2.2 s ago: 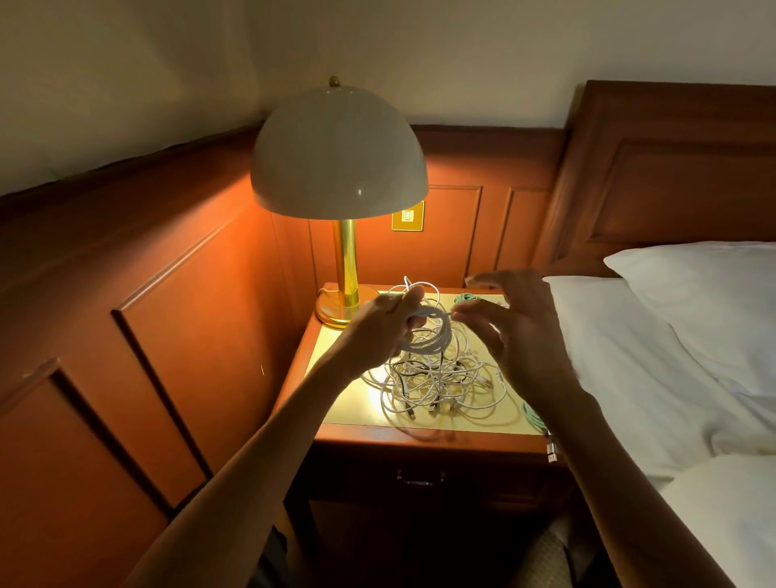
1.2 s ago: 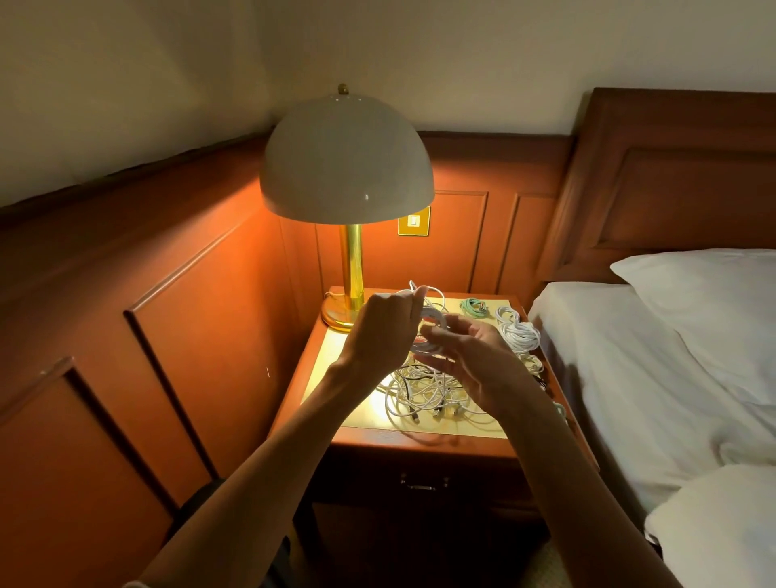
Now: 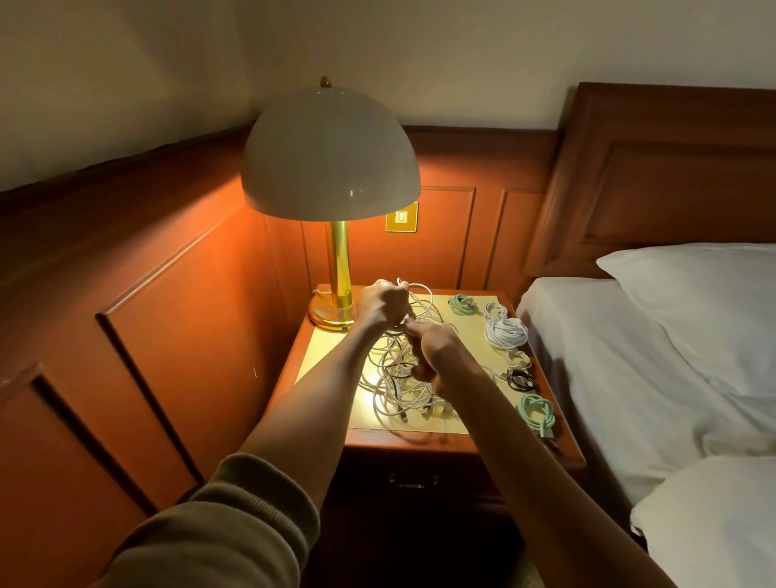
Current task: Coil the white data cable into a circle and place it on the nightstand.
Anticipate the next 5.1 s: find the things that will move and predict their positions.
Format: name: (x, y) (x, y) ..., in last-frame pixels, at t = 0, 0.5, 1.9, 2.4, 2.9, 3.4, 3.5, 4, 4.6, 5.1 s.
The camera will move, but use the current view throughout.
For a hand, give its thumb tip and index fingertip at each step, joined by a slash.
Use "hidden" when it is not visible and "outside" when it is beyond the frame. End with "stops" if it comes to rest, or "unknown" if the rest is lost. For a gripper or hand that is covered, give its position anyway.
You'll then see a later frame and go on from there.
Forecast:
white data cable: (400, 324) (398, 336) (504, 328) (468, 318) (463, 337) stops
white data cable: hidden hidden hidden hidden hidden hidden (423, 368) (415, 322) (425, 278) (450, 242)
tangled pile of cables: (400, 370) (400, 370) (400, 370) (400, 370) (402, 275) (407, 311) (412, 321) (407, 342) (389, 347) (390, 353)
right hand: (409, 321)/(402, 334) (404, 339)/(398, 359) (492, 347)/(509, 320) (461, 330)/(476, 323) (445, 330)/(463, 331) (437, 372)/(429, 365) (427, 370)/(428, 376) (400, 318)/(411, 321) (425, 281)/(417, 279) (451, 229)/(442, 231)

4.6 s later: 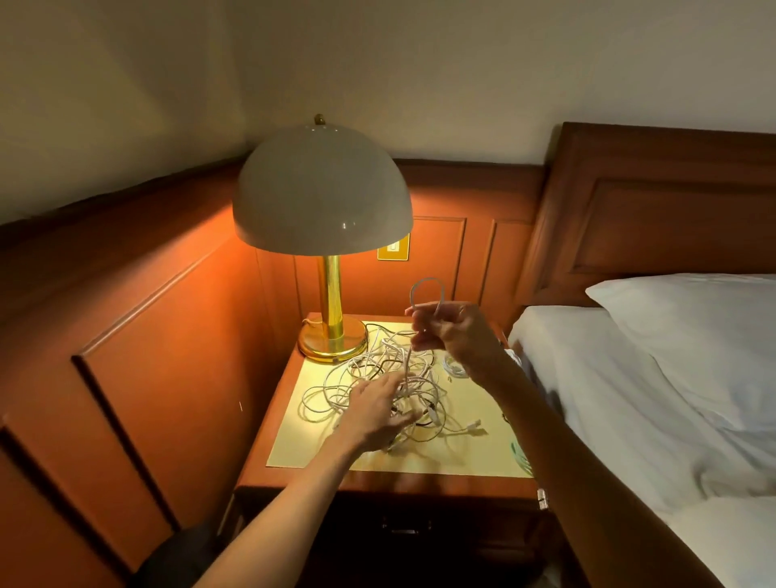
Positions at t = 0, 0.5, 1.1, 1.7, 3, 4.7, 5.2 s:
white data cable: (418, 315) (444, 280) (423, 300) (430, 276) (481, 228) (485, 211) outside
tangled pile of cables: (382, 388) (383, 394) (383, 394) (386, 406) (375, 454) stops
left hand: (420, 403)/(411, 372) (393, 398)/(366, 334) (379, 275)/(393, 281) (414, 376)/(409, 342) (444, 297)/(450, 326) (346, 297)/(338, 326) (363, 227)/(382, 262)
right hand: (419, 319)/(410, 316) (445, 268)/(436, 270) (425, 307)/(423, 289) (432, 271)/(422, 274) (499, 201)/(484, 200) unknown

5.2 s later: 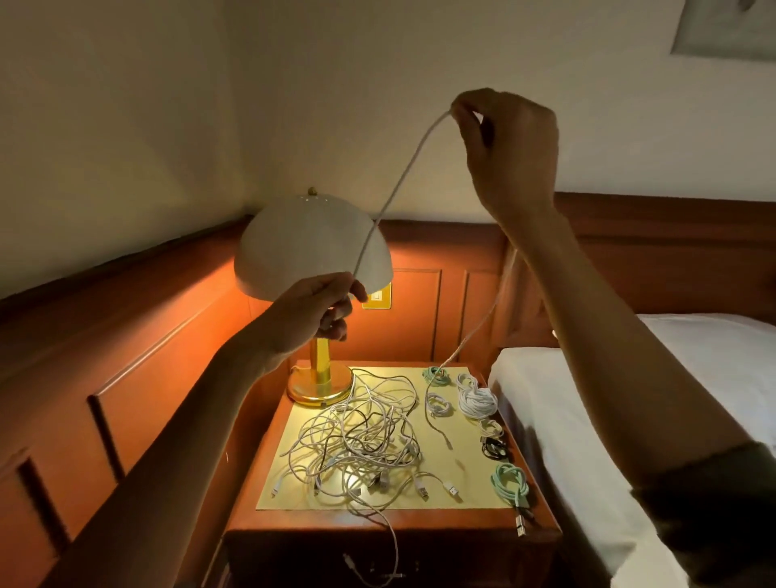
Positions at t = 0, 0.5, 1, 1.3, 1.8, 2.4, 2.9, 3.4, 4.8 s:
white data cable: (443, 121) (459, 205) (419, 334) (371, 344) (379, 411) (365, 402) (344, 372) (323, 346) (392, 420)
left hand: (350, 279)/(365, 305) (353, 316)/(368, 336) (377, 321)/(401, 349) (363, 319)/(399, 312) (387, 400)/(388, 432) (364, 396)/(365, 430) (348, 368)/(355, 383) (315, 327)/(331, 318) (385, 401)/(381, 426)
right hand: (463, 103)/(455, 108) (450, 209)/(449, 206) (405, 310)/(400, 326) (392, 360)/(375, 375) (401, 375)/(394, 381) (393, 368)/(391, 372) (358, 407)/(355, 417) (352, 399)/(339, 402) (373, 438)/(370, 387)

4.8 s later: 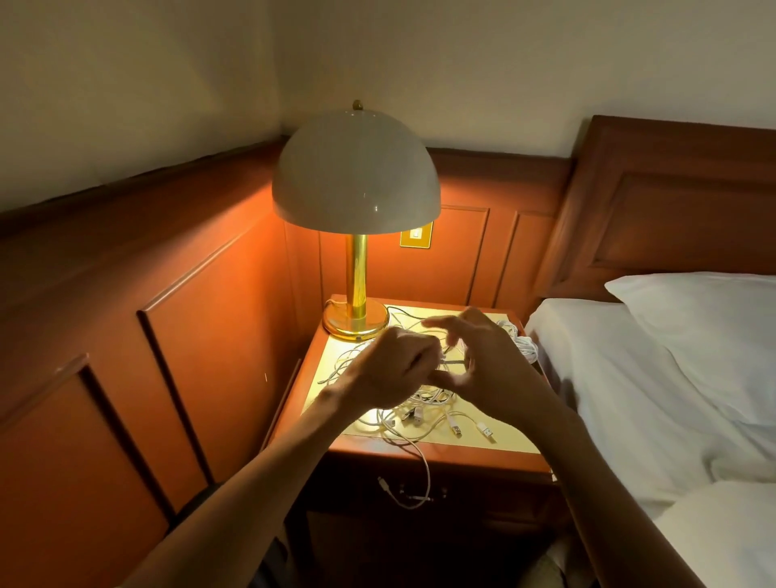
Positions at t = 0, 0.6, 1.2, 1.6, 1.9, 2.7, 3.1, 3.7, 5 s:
white data cable: (441, 360) (450, 334) (452, 339) (448, 352) (457, 335) (439, 334) (432, 342) (426, 328) (440, 326)
left hand: (433, 341)/(429, 365) (451, 315)/(461, 321) (446, 297)/(452, 326) (447, 301)/(446, 342) (447, 277)/(449, 323) (442, 276)/(431, 312) (440, 294)/(441, 324) (421, 279)/(415, 314) (423, 274)/(428, 307)
right hand: (420, 377)/(420, 324) (449, 335)/(447, 314) (450, 323)/(448, 316) (459, 324)/(453, 317) (468, 300)/(462, 301) (438, 330)/(444, 325) (441, 330)/(437, 305) (472, 318)/(469, 315) (447, 339)/(443, 340)

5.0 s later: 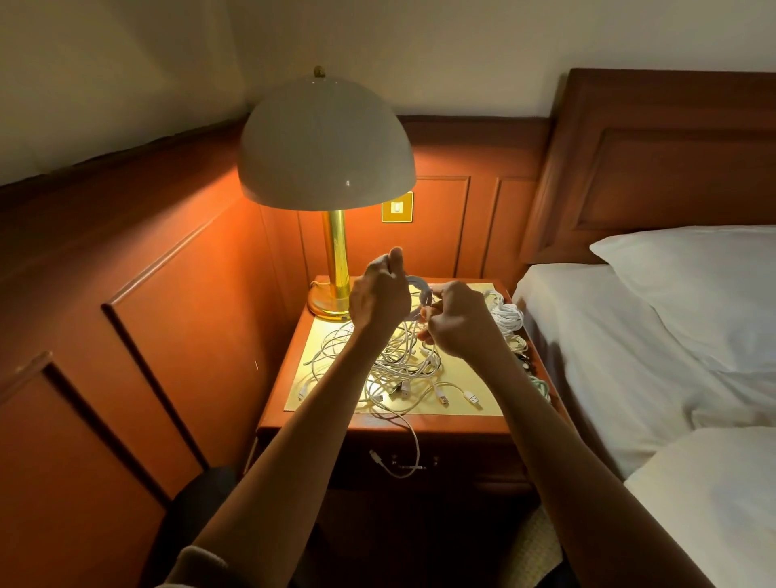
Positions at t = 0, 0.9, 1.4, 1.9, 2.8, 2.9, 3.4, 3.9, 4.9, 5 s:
white data cable: (415, 298) (430, 328) (441, 329) (459, 324) (470, 335) (469, 338) (475, 348) stops
off-white data cable: (395, 416) (395, 416) (395, 416) (395, 416) (404, 418) (403, 418) (383, 405) (358, 253) (368, 167) (375, 196)
tangled pile of cables: (386, 358) (386, 358) (386, 358) (386, 358) (386, 358) (386, 358) (386, 358) (369, 349) (362, 366) (362, 366)
left hand: (395, 246)/(402, 279) (426, 269)/(426, 308) (442, 281)/(440, 312) (448, 312)/(457, 324) (421, 398)/(404, 409) (419, 406)/(403, 413) (383, 394)/(381, 401) (337, 236)/(343, 246) (319, 103)/(331, 114) (328, 114)/(340, 126)
right hand: (424, 311)/(419, 312) (429, 352)/(415, 353) (439, 340)/(427, 348) (451, 345)/(457, 318) (459, 355)/(472, 343) (459, 357)/(464, 348) (426, 384)/(421, 364) (405, 377)/(408, 381) (410, 269)/(408, 283) (411, 301)/(406, 290)

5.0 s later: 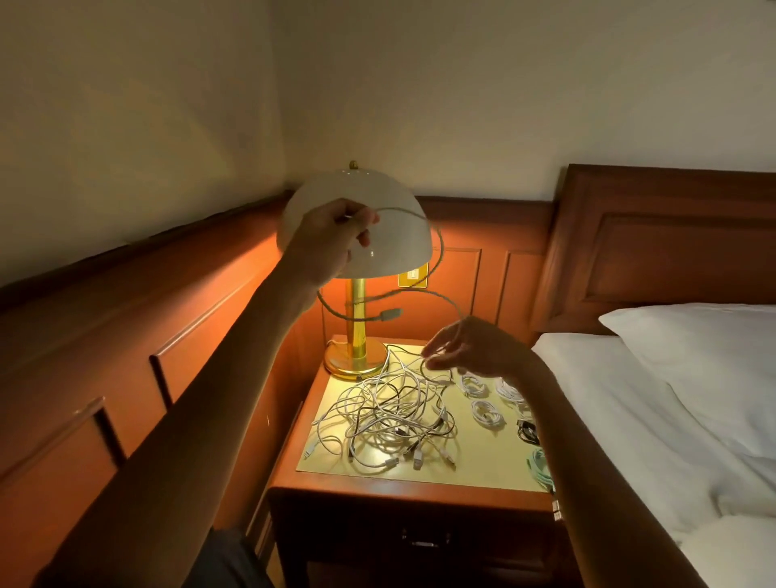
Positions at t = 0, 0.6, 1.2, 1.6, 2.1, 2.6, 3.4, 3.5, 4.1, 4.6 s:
off-white data cable: (400, 273) (447, 314) (484, 348) (483, 381) (408, 371) (365, 375) (369, 362) (357, 336) (384, 375) (394, 386)
left hand: (367, 209)/(376, 219) (393, 272)/(404, 303) (410, 353)/(429, 390) (419, 368)/(453, 386) (392, 344)/(404, 335) (355, 342)/(372, 333) (358, 329)/(389, 319) (338, 309)/(356, 295) (378, 378)/(382, 413) (393, 379)/(396, 393)
right hand: (429, 366)/(423, 355) (480, 286)/(463, 304) (482, 301)/(467, 303) (455, 325)/(440, 324) (416, 387)/(409, 388) (392, 398)/(375, 404) (386, 381)/(372, 376) (378, 405)/(366, 404) (410, 348)/(403, 352) (391, 391)/(399, 389)

